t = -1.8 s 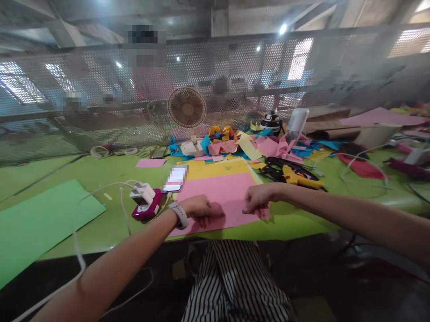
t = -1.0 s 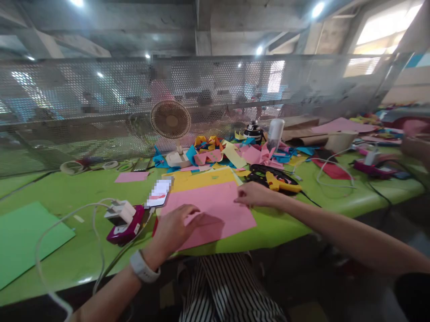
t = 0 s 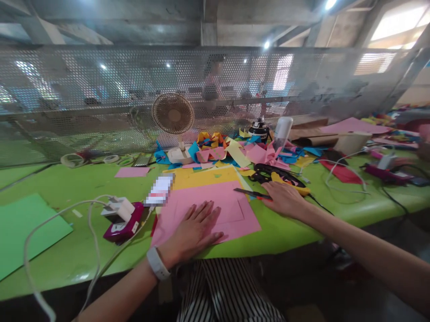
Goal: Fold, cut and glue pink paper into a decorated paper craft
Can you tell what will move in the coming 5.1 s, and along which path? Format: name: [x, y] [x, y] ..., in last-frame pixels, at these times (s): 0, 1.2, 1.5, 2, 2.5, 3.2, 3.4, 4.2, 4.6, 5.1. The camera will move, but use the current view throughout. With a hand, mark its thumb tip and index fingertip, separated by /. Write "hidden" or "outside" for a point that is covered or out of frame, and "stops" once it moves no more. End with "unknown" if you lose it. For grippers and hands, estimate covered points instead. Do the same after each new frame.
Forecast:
folded pink paper sheet: hidden [215, 210] [215, 209] [217, 204] [219, 204] hidden hidden hidden [220, 202] [221, 205]
orange utility knife: [262, 196] [258, 193] [258, 194] [259, 207] [260, 213] [262, 218] [260, 217] [257, 220] [254, 214] [256, 214]
right hand: [264, 199]/[265, 193] [259, 197]/[254, 192] [259, 198]/[253, 192] [265, 211]/[256, 205] [270, 217]/[259, 210] [276, 221]/[264, 216] [274, 221]/[261, 216] [269, 225]/[256, 221] [268, 219]/[257, 214] [268, 218]/[256, 214]

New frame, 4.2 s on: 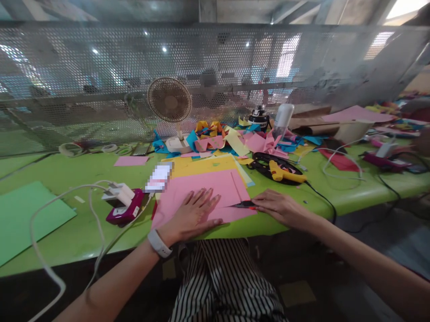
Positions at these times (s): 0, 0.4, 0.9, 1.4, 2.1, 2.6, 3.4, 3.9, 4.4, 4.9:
folded pink paper sheet: hidden [216, 188] [217, 191] hidden hidden [211, 189] [209, 191] [208, 191] hidden hidden
orange utility knife: [251, 205] [249, 200] [251, 200] [249, 202] [247, 204] [246, 199] [241, 202] [238, 204] [232, 205] [230, 208]
right hand: [263, 209]/[250, 206] [262, 204]/[252, 199] [263, 203]/[251, 200] [263, 205]/[251, 203] [261, 207]/[249, 206] [260, 203]/[250, 200] [255, 205]/[244, 205] [252, 207]/[241, 207] [246, 208]/[235, 207] [246, 211]/[234, 212]

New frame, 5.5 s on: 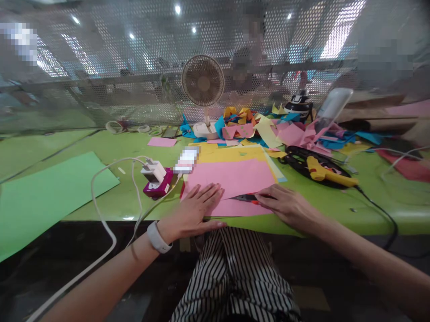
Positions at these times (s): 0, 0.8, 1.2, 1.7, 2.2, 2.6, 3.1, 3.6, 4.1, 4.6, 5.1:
folded pink paper sheet: hidden [227, 184] [227, 184] [227, 184] [233, 183] [232, 189] [234, 192] [238, 187] [234, 182] stops
orange utility knife: [252, 198] [245, 200] [241, 200] [239, 211] [283, 170] [288, 177] stops
right hand: [270, 205]/[257, 203] [261, 206]/[251, 204] [256, 205]/[246, 205] [257, 211]/[245, 209] [290, 175]/[284, 171] [260, 207]/[251, 185] [251, 205]/[242, 195] [254, 185]/[256, 189] [245, 176]/[254, 182] [245, 206]/[236, 188] [251, 209]/[238, 183]

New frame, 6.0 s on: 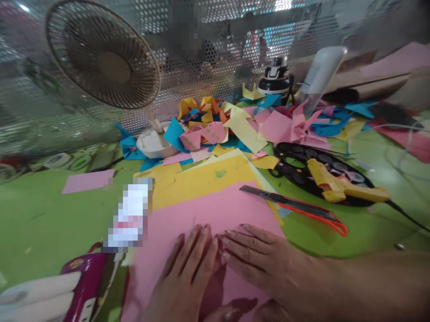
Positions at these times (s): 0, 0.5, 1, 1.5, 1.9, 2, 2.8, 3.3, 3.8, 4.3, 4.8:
folded pink paper sheet: [216, 261] [215, 264] [217, 274] [216, 287] [221, 291] [223, 293] [217, 294] [203, 295] [204, 282] [204, 282] [204, 276]
left hand: [229, 309]/[220, 243] [228, 314]/[220, 246] outside/[226, 254] outside/[230, 266] outside/[230, 269] outside/[230, 269] outside/[211, 307] outside outside outside outside
right hand: outside/[223, 261] [248, 292]/[222, 266] outside/[224, 266] outside/[227, 270] outside/[229, 263] outside/[228, 265] [274, 312]/[247, 250] [238, 284]/[244, 249] [238, 284]/[258, 257] [267, 246]/[291, 238] [244, 259]/[239, 214]

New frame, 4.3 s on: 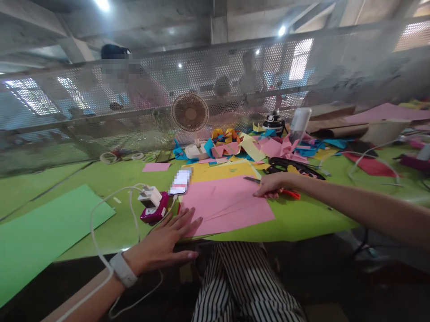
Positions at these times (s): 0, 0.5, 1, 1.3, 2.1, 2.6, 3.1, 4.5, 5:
folded pink paper sheet: [219, 200] [219, 198] [222, 196] [226, 189] [229, 193] [232, 202] [229, 196] [233, 190] [233, 190]
left hand: [193, 256]/[201, 219] [193, 249]/[197, 210] [209, 196]/[199, 175] [203, 184]/[200, 184] [224, 196]/[232, 191] [217, 230]/[225, 213] [215, 202]/[211, 207] unknown
right hand: [253, 198]/[268, 197] [240, 200]/[241, 184] [240, 199]/[245, 194] [243, 184]/[248, 182] [248, 186]/[242, 186] [259, 207]/[245, 202] [241, 191]/[252, 194] [241, 188]/[249, 189] [242, 189]/[249, 189]

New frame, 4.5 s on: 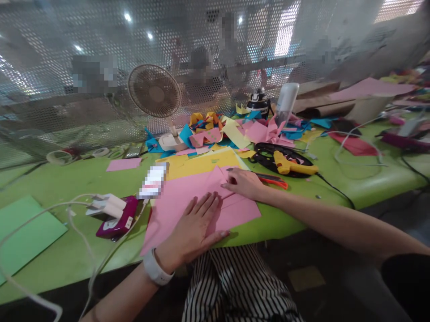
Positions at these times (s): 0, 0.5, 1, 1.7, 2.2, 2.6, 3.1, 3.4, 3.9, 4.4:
folded pink paper sheet: [214, 188] [214, 188] [214, 189] [213, 188] [215, 188] [214, 189] [216, 191] [214, 189] [215, 190] [209, 202]
right hand: [223, 185]/[232, 185] [224, 186]/[231, 184] [225, 178]/[232, 177] [225, 202]/[230, 197] [235, 196]/[241, 191] [226, 202]/[236, 195] [228, 203]/[238, 198] [226, 203]/[237, 197] [226, 204]/[237, 198] [227, 207]/[237, 199]

